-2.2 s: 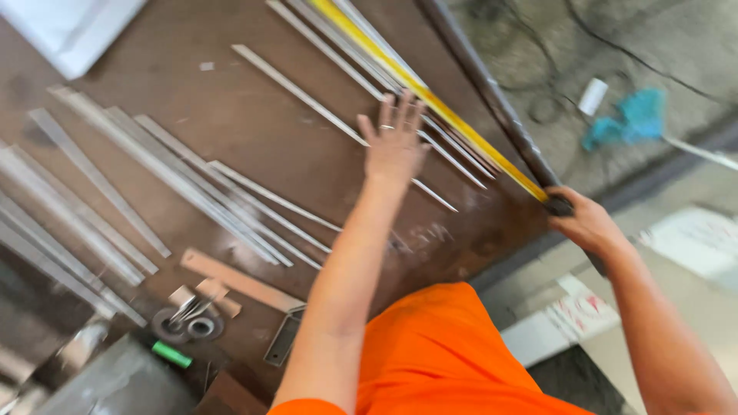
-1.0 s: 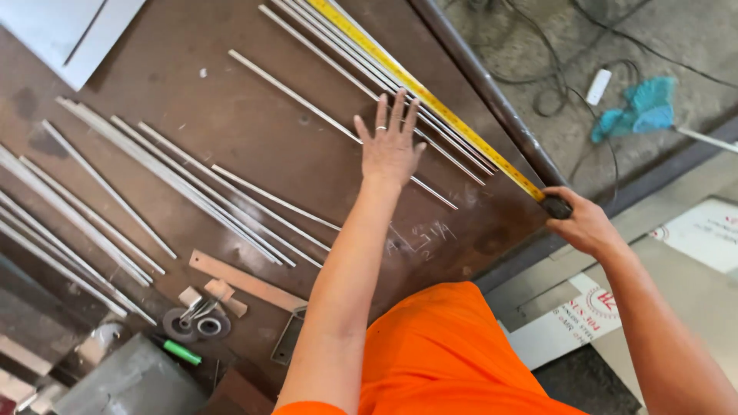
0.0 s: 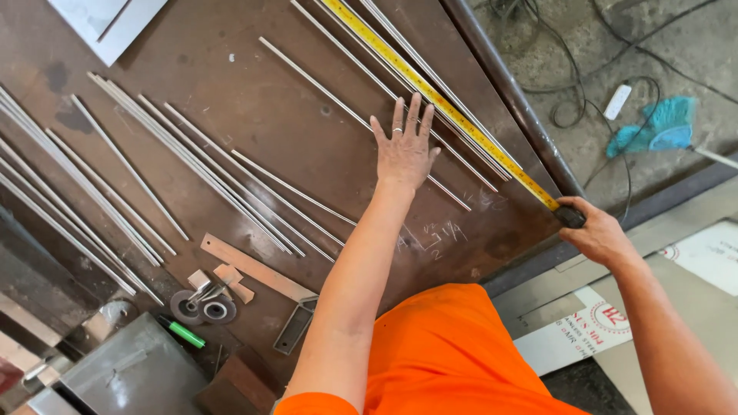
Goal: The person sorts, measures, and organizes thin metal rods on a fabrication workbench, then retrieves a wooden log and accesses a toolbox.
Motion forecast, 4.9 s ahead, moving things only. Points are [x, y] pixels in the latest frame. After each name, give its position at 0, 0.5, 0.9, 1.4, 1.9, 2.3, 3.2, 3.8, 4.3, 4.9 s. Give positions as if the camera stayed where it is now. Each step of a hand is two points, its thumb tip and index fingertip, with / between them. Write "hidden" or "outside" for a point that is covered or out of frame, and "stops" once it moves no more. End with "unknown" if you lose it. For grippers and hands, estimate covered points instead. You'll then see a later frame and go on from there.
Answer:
tape measure with yellow blade: [568, 216] [563, 216] [562, 216] [563, 217] [562, 219] [563, 220] [553, 222] [560, 207] [544, 204] [509, 209]
thin metal rod: [364, 124] [364, 124] [364, 124] [364, 124] [364, 124] [364, 124] [364, 124] [365, 119] [399, 90] [399, 90]
left hand: [439, 150]/[430, 105] [438, 150]/[430, 102] [438, 151]/[430, 102] [437, 151]/[429, 102] [439, 152]/[425, 107] [437, 152]/[425, 110] [436, 153]/[423, 109] [422, 155]/[387, 122] [346, 150]/[329, 137] [258, 214]/[251, 220]
right hand: [561, 232]/[559, 201] [557, 231]/[556, 204] [557, 232]/[556, 203] [557, 231]/[555, 203] [552, 234]/[551, 205] [557, 237]/[555, 206] [547, 238]/[549, 207] [547, 224]/[549, 192] [534, 219]/[533, 187] [503, 226]/[494, 195]

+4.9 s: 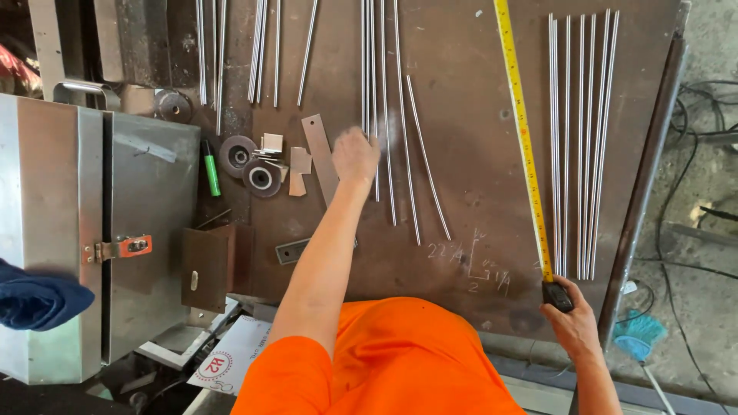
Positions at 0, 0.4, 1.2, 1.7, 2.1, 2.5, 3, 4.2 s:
tape measure with yellow blade: [557, 296] [549, 302] [520, 334] [484, 348] [478, 325] [482, 290] [485, 286] [456, 288]
bunch of long metal rods: [368, 75] [365, 72] [364, 77] [359, 77] [356, 92] [350, 78] [326, 67] [352, 99]
left hand: [372, 137]/[360, 136] [369, 148]/[366, 152] [370, 173]/[365, 166] [365, 186]/[359, 181] [365, 185]/[359, 186] [356, 132]/[373, 152] [291, 93]/[343, 123] [362, 196]/[358, 207]
right hand: [543, 305]/[552, 277] [534, 312]/[545, 285] [508, 343]/[521, 311] [472, 357]/[485, 327] [464, 332]/[482, 307] [470, 300]/[489, 276] [471, 294]/[491, 271] [446, 249]/[461, 236]

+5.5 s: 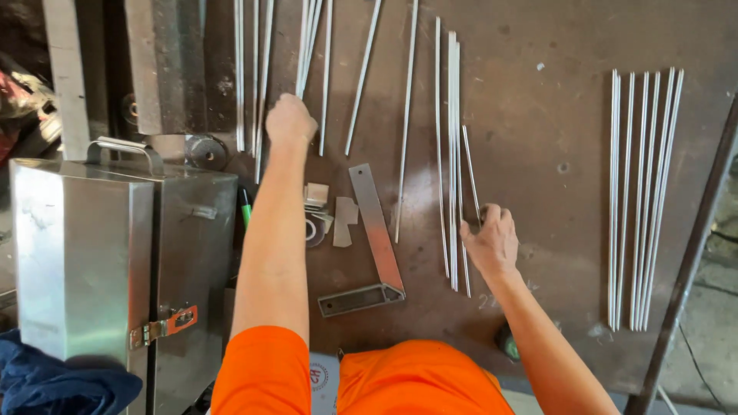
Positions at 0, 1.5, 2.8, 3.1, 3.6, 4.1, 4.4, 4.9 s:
tape measure with yellow blade: [507, 342] [507, 342] [507, 342] [507, 342] [512, 337] [428, 286] [417, 283] [418, 277]
bunch of long metal rods: [454, 161] [441, 171] [440, 188] stops
small bunch of metal rods: [309, 35] [403, 115] [435, 171] stops
short bent metal rod: [476, 205] [448, 222] hidden hidden hidden hidden hidden hidden
left hand: [301, 115]/[290, 108] [405, 212]/[397, 209] [359, 378]/[354, 372] [334, 391]/[329, 381] [304, 385]/[297, 373] [310, 394]/[304, 389] [293, 382]/[287, 376] [242, 367]/[242, 357]
right hand: [465, 223]/[483, 210] [440, 232]/[458, 219] [454, 339]/[455, 324] [440, 364]/[444, 352] [494, 351]/[534, 330] [416, 305]/[442, 273] [409, 312]/[435, 286] [413, 376]/[415, 366]

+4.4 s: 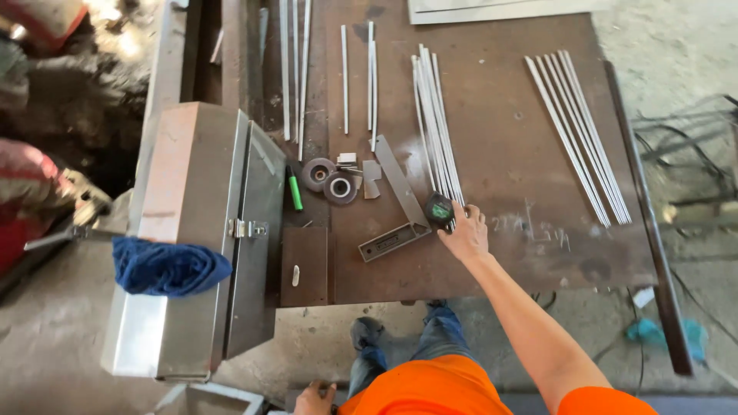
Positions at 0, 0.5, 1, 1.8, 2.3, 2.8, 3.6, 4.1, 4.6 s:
left hand: [335, 385]/[327, 383] [277, 384]/[276, 377] [232, 376]/[229, 380] [130, 356]/[132, 356] [17, 339]/[19, 343] outside [20, 66]/[21, 74] outside outside
right hand: [438, 233]/[453, 203] [456, 306]/[455, 297] [430, 290]/[428, 278] unknown

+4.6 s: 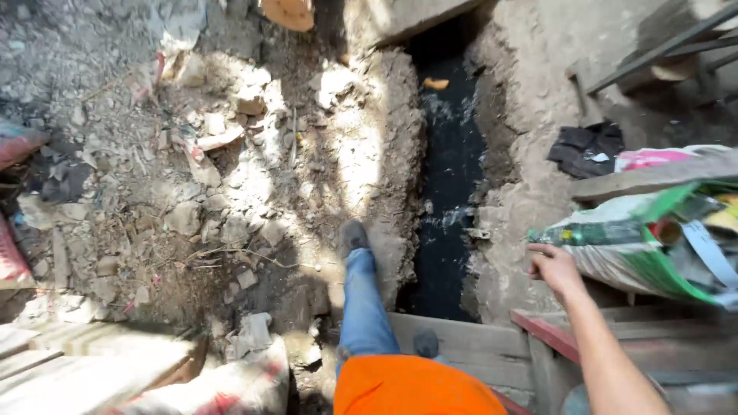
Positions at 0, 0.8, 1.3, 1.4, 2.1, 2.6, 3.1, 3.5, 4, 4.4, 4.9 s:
thick wooden log: hidden [685, 32] [685, 32] [685, 32] [685, 32] [685, 32] [684, 26] outside outside outside outside
left hand: [322, 400]/[320, 406] [319, 53]/[315, 64] unknown
right hand: [534, 269]/[526, 257] [477, 98]/[475, 105] outside outside outside [711, 29]/[699, 57] [713, 17]/[696, 49] outside outside outside outside

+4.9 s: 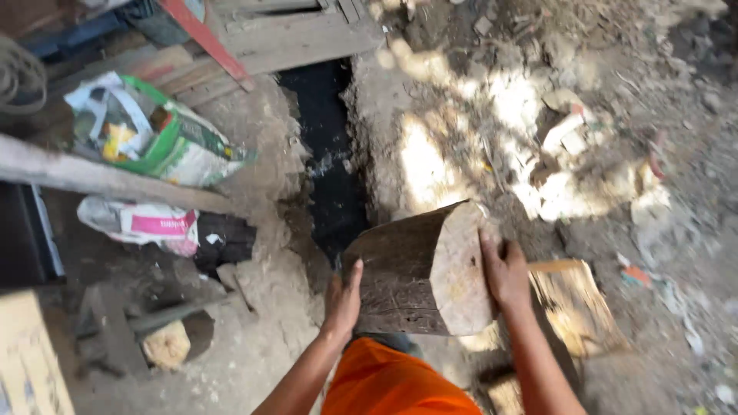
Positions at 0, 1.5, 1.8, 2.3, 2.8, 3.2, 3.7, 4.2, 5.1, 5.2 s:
thick wooden log: [421, 272] outside outside outside outside outside outside outside outside outside
left hand: [359, 259]/[335, 265] outside outside outside outside outside outside outside outside outside
right hand: [492, 232]/[503, 240] outside outside outside outside outside outside outside outside outside

